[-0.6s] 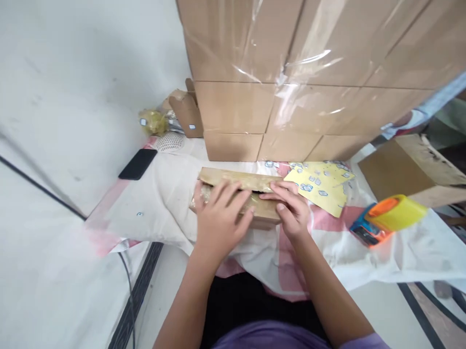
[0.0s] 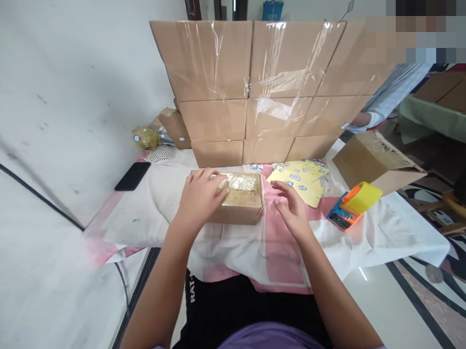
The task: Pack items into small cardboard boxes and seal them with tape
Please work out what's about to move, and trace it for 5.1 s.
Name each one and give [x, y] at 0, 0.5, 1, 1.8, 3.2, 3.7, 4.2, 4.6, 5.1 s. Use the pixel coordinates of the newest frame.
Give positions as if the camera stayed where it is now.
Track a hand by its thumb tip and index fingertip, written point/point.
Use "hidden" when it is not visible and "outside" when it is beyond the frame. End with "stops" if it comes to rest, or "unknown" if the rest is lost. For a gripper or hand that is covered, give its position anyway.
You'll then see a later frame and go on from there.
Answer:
blue and orange tape dispenser with yellow tape: [353, 206] [353, 206] [353, 206] [353, 206] [355, 205] [344, 215] stops
left hand: [227, 188]/[228, 181] [224, 185]/[228, 175] [217, 188]/[222, 176] [226, 199]/[222, 177] [212, 200]/[217, 197] [274, 236]/[272, 240] [185, 191]/[185, 186] [185, 183]/[193, 176] [190, 174]/[196, 178]
right hand: [275, 199]/[275, 184] [250, 188]/[246, 165] [262, 193]/[258, 175] [262, 194]/[260, 174] [358, 187]/[357, 194] [349, 205]/[350, 211] [292, 191]/[292, 181] [255, 195]/[267, 167] [255, 197]/[263, 172]

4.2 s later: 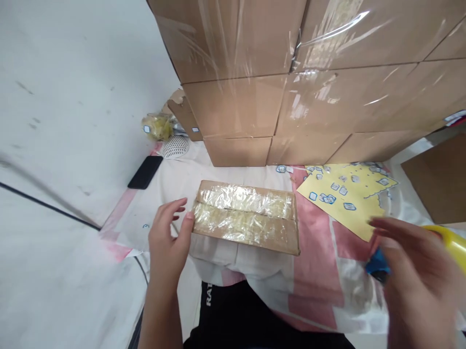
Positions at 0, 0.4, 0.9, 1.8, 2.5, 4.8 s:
small cardboard box: [246, 216] [246, 214] [246, 215] [242, 217] [243, 229] hidden
left hand: [190, 214]/[191, 205] [192, 200]/[202, 190] [197, 189]/[205, 194] [191, 171]/[194, 173] [259, 207]/[238, 212] unknown
right hand: [347, 233]/[347, 214] [284, 228]/[307, 189] [283, 228]/[299, 192] [281, 193]/[275, 183] [283, 206]/[270, 205] unknown

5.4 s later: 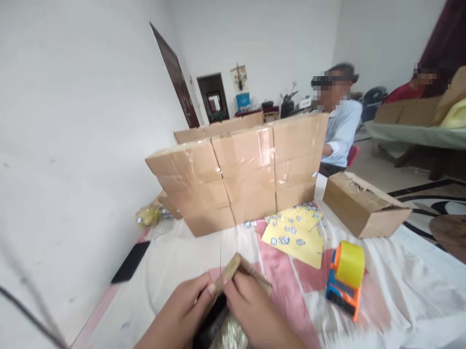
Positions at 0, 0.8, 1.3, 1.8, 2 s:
small cardboard box: [229, 312] [198, 342] [200, 335] [201, 341] [200, 348]
left hand: [218, 283]/[212, 302] [190, 287]/[179, 314] [192, 283]/[183, 309] [196, 323]/[176, 329] outside/[175, 343]
right hand: [225, 276]/[220, 291] [188, 300]/[195, 315] [197, 293]/[197, 315] [198, 315]/[197, 336] [193, 319]/[193, 348]

